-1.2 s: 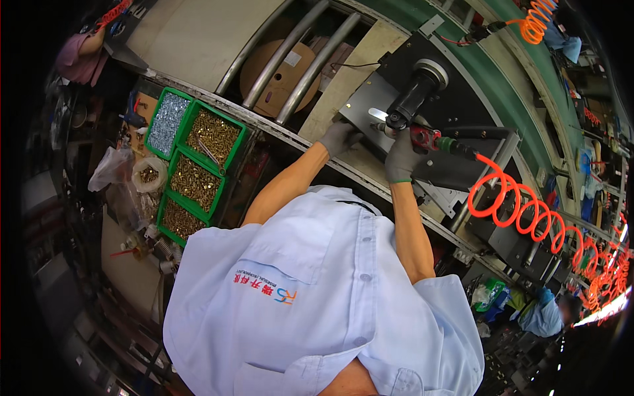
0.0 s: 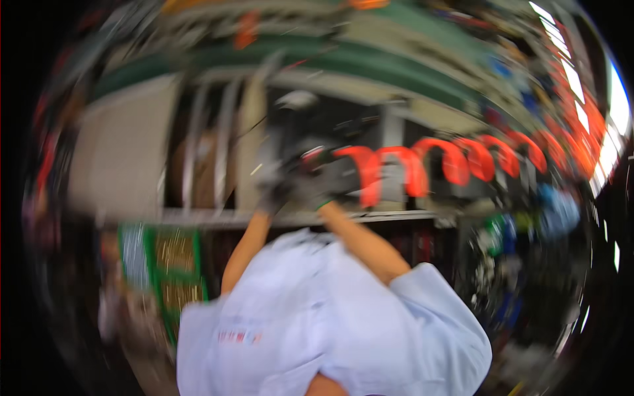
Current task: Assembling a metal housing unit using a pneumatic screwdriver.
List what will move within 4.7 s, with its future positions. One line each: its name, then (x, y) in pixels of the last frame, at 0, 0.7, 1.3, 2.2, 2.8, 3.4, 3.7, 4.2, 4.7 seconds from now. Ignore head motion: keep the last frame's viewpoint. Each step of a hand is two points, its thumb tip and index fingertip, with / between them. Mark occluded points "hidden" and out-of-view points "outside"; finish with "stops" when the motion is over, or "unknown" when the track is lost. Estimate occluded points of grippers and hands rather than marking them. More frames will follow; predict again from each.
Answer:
red pneumatic screwdriver with orange coiled hose: (315, 158) (296, 154) (299, 150) (325, 153) (324, 142) (310, 130) (308, 127) (324, 137) (311, 144)
dark grey metal housing unit with black roller: (332, 148) (337, 136) (329, 129) (324, 137) (326, 137) (326, 139) (327, 134) (327, 136) (318, 137)
left hand: (266, 184)/(276, 179) (269, 171)/(273, 170) (271, 170)/(275, 167) (281, 178)/(287, 171) (281, 175)/(283, 170) (279, 181)/(281, 169) (269, 171)/(274, 169) (273, 170)/(281, 171) (267, 172)/(274, 173)
right hand: (266, 179)/(267, 183) (273, 159)/(283, 149) (277, 157)/(283, 152) (292, 160)/(296, 156) (292, 156)/(299, 145) (303, 149)/(314, 130) (303, 147)/(310, 149) (297, 150)/(304, 138) (286, 154)/(293, 145)

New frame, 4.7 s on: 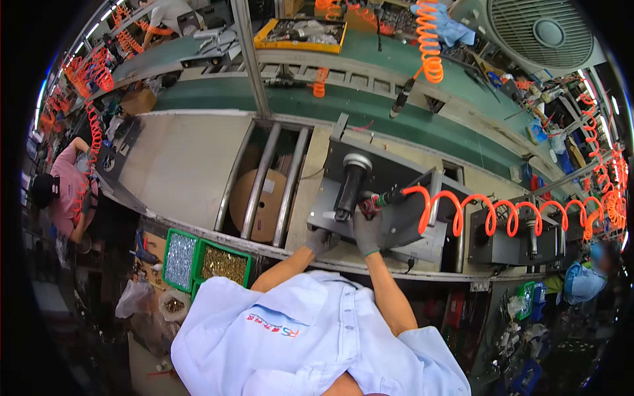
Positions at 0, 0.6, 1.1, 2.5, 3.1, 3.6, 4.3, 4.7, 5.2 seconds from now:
red pneumatic screwdriver with orange coiled hose: (378, 201) (363, 197) (363, 190) (358, 213) (440, 288) (473, 298) (471, 301) hidden hidden
dark grey metal housing unit with black roller: (381, 196) (376, 193) (373, 191) (374, 199) (366, 199) (369, 204) (361, 202) (363, 202) (373, 198)
left hand: (331, 219)/(338, 221) (325, 223)/(329, 221) (325, 223)/(329, 223) (329, 222)/(337, 218) (333, 233)/(340, 230) (341, 233)/(350, 230) (353, 250)/(354, 247) (362, 250)/(365, 248) (395, 250)/(397, 251)
right hand: (356, 206)/(363, 200) (350, 204)/(359, 185) (365, 192)/(358, 183) (342, 215)/(347, 212) (430, 284)/(436, 284) (470, 292)/(474, 293) (442, 275)/(440, 275) (438, 218)/(430, 217) (442, 211)/(436, 211)

